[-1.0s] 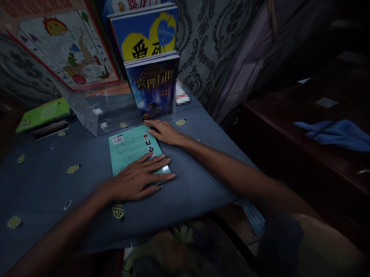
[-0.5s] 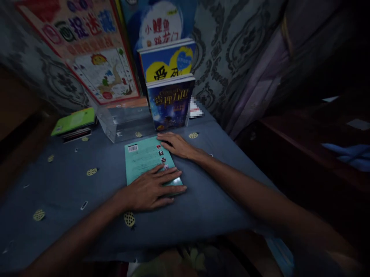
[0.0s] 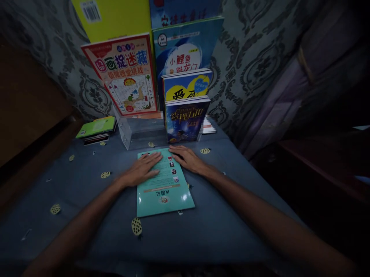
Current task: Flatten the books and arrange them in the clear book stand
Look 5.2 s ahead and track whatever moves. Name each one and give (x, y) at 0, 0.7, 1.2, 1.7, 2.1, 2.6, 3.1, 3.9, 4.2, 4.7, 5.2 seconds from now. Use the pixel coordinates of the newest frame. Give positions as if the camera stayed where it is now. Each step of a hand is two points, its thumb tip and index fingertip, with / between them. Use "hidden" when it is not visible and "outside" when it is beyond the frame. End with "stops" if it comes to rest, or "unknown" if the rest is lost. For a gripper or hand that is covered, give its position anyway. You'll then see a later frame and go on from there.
left hand: (159, 172)/(164, 156) (154, 164)/(157, 152) (153, 165)/(157, 153) (153, 163)/(158, 152) (153, 159)/(157, 150) (153, 158)/(156, 150) (156, 158)/(159, 149) (147, 159)/(149, 151) (146, 158)/(149, 152) (185, 204)/(181, 180) (182, 196)/(182, 186)
right hand: (171, 156)/(165, 150) (167, 169)/(160, 161) (142, 221)/(130, 211) (151, 218)/(139, 199) (153, 208)/(141, 193) (165, 164)/(160, 156) (170, 154)/(166, 147) (170, 154)/(166, 148) (175, 162)/(169, 155) (181, 173)/(172, 171) (181, 173)/(178, 178)

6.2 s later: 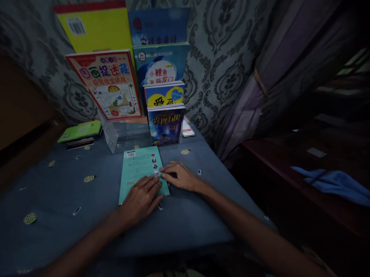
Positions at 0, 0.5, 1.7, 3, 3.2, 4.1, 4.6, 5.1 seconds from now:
teal Journey to the West paperback: (143, 172) (133, 183) (129, 176) (135, 172) (136, 171) (133, 176) (132, 184) (138, 185)
left hand: (161, 194)/(164, 184) (139, 185)/(143, 182) (153, 175)/(149, 175) (129, 166)/(125, 163) (127, 161)/(126, 157) (113, 189)/(119, 176) (111, 251)/(115, 201) (115, 232)/(121, 205)
right hand: (161, 174)/(158, 178) (141, 213)/(142, 202) (162, 158)/(156, 158) (149, 159)/(145, 153) (149, 159)/(145, 154) (147, 175)/(140, 168) (157, 246)/(143, 206) (155, 214)/(150, 188)

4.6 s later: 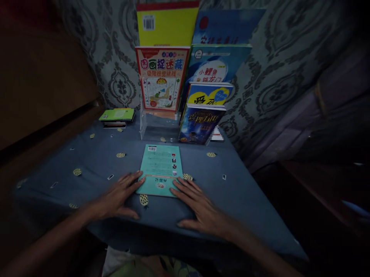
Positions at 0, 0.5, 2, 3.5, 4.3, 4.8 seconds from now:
teal Journey to the West paperback: (161, 168) (166, 170) (167, 145) (161, 164) stops
left hand: (137, 216)/(146, 178) (142, 202)/(152, 182) (148, 132)/(156, 138) (158, 151)/(166, 146) (172, 148)/(180, 145) (171, 152)/(182, 146)
right hand: (177, 225)/(169, 189) (177, 200)/(174, 177) (185, 157)/(187, 165) (178, 159)/(176, 153) stops

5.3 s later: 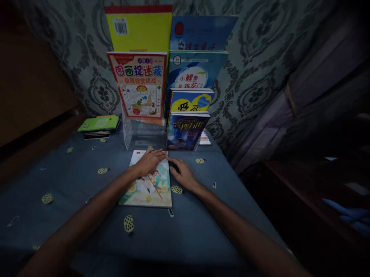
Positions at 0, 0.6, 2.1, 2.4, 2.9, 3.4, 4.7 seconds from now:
left hand: (158, 162)/(168, 156) (159, 182)/(171, 180) (132, 155)/(140, 151) (134, 155)/(140, 153) (135, 157)/(140, 153) stops
right hand: (170, 167)/(164, 159) (170, 166)/(165, 159) (132, 175)/(125, 171) (123, 205)/(115, 200) (130, 205)/(125, 190) (154, 206)/(149, 184) (162, 162)/(159, 153)

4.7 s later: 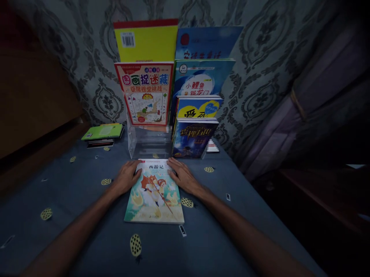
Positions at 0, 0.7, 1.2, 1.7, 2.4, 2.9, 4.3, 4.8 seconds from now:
left hand: (141, 170)/(143, 162) (140, 167)/(140, 162) (141, 166)/(141, 161) (140, 163)/(140, 156) (139, 162)/(140, 156) (136, 167)/(138, 164) (167, 171)/(175, 164) (169, 177)/(177, 172)
right hand: (168, 172)/(165, 162) (166, 174)/(165, 162) (166, 173)/(165, 160) (170, 167)/(169, 154) (174, 164)/(176, 148) (171, 170)/(170, 159) (175, 171)/(173, 154) (177, 168)/(173, 155)

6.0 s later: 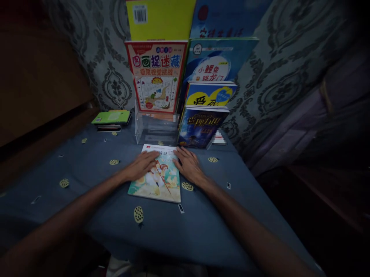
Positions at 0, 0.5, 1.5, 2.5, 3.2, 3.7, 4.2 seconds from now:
teal Journey to the West paperback: (157, 171) (157, 171) (157, 171) (158, 174) (159, 143) (158, 191) (156, 191)
left hand: (155, 163)/(160, 155) (147, 153)/(152, 147) (145, 153)/(149, 147) unknown
right hand: (175, 160)/(172, 153) (131, 193)/(125, 185) (167, 164)/(173, 153) (167, 178)/(176, 164) (176, 141)/(176, 132) (179, 195)/(169, 190) (138, 180)/(128, 170)

